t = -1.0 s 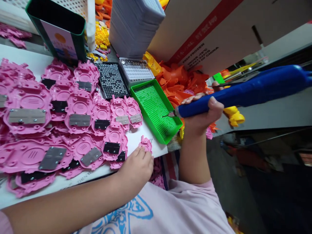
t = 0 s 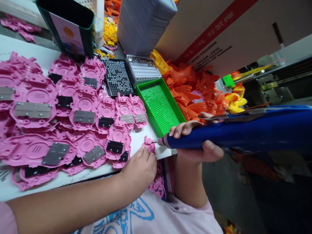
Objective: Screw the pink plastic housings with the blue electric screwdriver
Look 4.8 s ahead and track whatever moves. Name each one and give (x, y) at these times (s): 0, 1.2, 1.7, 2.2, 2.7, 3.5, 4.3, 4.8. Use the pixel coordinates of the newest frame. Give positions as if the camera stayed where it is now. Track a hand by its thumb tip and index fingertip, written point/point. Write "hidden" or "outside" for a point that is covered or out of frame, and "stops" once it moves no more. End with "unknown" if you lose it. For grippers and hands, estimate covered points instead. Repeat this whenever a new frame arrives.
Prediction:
blue electric screwdriver: (241, 133) (251, 106) (240, 102) (266, 109) (243, 135) (222, 140) (240, 101) (240, 101)
pink housing with black plate: (117, 140) (119, 134) (128, 137) (149, 148) stops
left hand: (152, 165)/(154, 159) (117, 155)/(127, 144) (128, 159)/(139, 147) (150, 164)/(152, 157) (150, 167)/(153, 158) stops
right hand: (208, 143)/(196, 134) (217, 106)/(209, 107) (212, 106)/(210, 105) (237, 111)/(228, 101) (211, 143)/(201, 130) (202, 151)/(198, 129) (213, 102)/(203, 106) (211, 101)/(201, 104)

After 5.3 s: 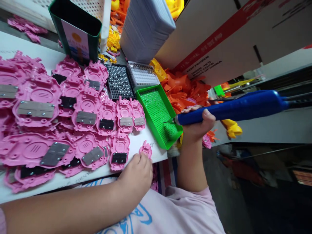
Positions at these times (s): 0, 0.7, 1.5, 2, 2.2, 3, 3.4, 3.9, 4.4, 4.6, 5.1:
blue electric screwdriver: (233, 110) (231, 120) (227, 136) (227, 137) (227, 137) (244, 151) (294, 168) (233, 109) (227, 107) (227, 104) (274, 114)
pink housing with black plate: (145, 152) (145, 152) (145, 153) (145, 152) (145, 152) (144, 151) (153, 167) hidden hidden hidden hidden
pink housing with black plate: (120, 151) (120, 151) (120, 151) (120, 151) (120, 151) (120, 151) (120, 151) (121, 146) (138, 159) (142, 155) (142, 154)
left hand: (146, 170)/(150, 162) (146, 170)/(150, 161) (147, 169)/(150, 160) (146, 169)/(151, 161) (146, 169)/(151, 160) (145, 169)/(146, 165) (149, 192)/(156, 177) (122, 162)/(126, 147) (136, 177)/(142, 163) (139, 174)/(146, 161) (136, 171)/(145, 161)

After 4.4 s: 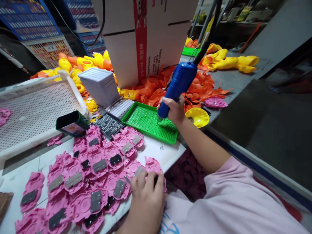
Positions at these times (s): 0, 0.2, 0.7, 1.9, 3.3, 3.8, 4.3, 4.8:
blue electric screwdriver: (177, 88) (175, 86) (192, 78) (189, 86) (188, 101) (170, 86) (168, 86) (177, 82)
pink housing with black plate: (154, 171) (157, 165) stops
left hand: (164, 188)/(161, 173) (168, 183)/(165, 168) (164, 182)/(166, 168) (166, 181)/(166, 168) stops
right hand: (163, 98)/(167, 97) (161, 97)/(165, 96) (171, 94)/(173, 96) (170, 106)/(169, 104) (165, 125)/(159, 117) (157, 97)/(160, 97) (156, 98)/(160, 99) (166, 97)/(164, 95)

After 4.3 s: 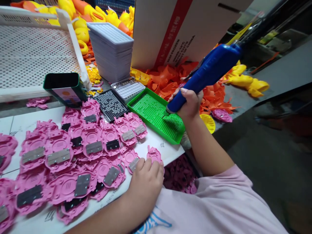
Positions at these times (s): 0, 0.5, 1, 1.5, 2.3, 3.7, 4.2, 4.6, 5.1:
blue electric screwdriver: (203, 77) (230, 74) (219, 108) (213, 119) hidden (234, 77) (214, 109) (200, 129) (223, 100)
pink housing with gray plate: (131, 161) (131, 161) (131, 161) (131, 161) (131, 161) (149, 159) stops
left hand: (159, 175)/(161, 165) (159, 174)/(160, 165) (161, 174)/(161, 165) (161, 172)/(162, 163) (162, 177)/(166, 167) (152, 174)/(157, 164) stops
right hand: (181, 88)/(183, 90) (202, 89)/(199, 86) (187, 131)/(176, 125) (178, 144)/(171, 126) unknown

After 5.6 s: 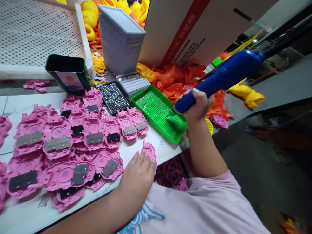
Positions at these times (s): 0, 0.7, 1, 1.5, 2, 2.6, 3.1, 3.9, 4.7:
blue electric screwdriver: (218, 80) (218, 80) (231, 78) (235, 112) (227, 115) (213, 127) (265, 118) (218, 79) (229, 76)
pink housing with gray plate: (148, 154) (148, 154) (148, 154) (149, 154) (149, 153) (149, 153) (159, 159) hidden hidden
pink housing with gray plate: (138, 121) (138, 121) (138, 121) (138, 121) (138, 121) (138, 121) (138, 121) (140, 117) (154, 124)
left hand: (150, 168)/(154, 161) (149, 168)/(154, 160) (149, 168)/(154, 160) (149, 168)/(154, 160) (149, 168)/(154, 160) (152, 168)/(154, 160) (164, 181)/(165, 169) (143, 131)/(146, 129) (157, 138)/(159, 134)
right hand: (196, 90)/(195, 93) (193, 90)/(195, 91) (205, 88)/(203, 92) (201, 131)/(195, 115) (192, 130)/(188, 119) (177, 148)/(175, 125) (226, 134)/(215, 124) (193, 86)/(193, 89) (202, 86)/(200, 90)

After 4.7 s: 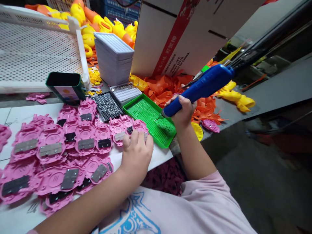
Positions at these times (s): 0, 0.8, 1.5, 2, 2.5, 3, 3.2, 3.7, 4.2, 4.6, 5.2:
blue electric screwdriver: (200, 88) (201, 116) (185, 126) (201, 90) (189, 88) (188, 87) (195, 86) (186, 87) (182, 86) (190, 83) (182, 86)
pink housing with gray plate: (140, 131) (142, 157) (141, 156) (143, 158) stops
left hand: (144, 144)/(147, 140) (149, 173)/(152, 166) (149, 172)/(152, 166) (147, 172)/(151, 166) stops
right hand: (180, 96)/(180, 99) (173, 132)/(171, 122) (160, 146)/(157, 131) (181, 100)/(180, 102) (171, 96)/(172, 99) (171, 96)/(172, 98) (176, 96)/(177, 98) (169, 96)/(169, 100) (168, 93)/(169, 95) (172, 93)/(172, 95) (167, 94)/(168, 96)

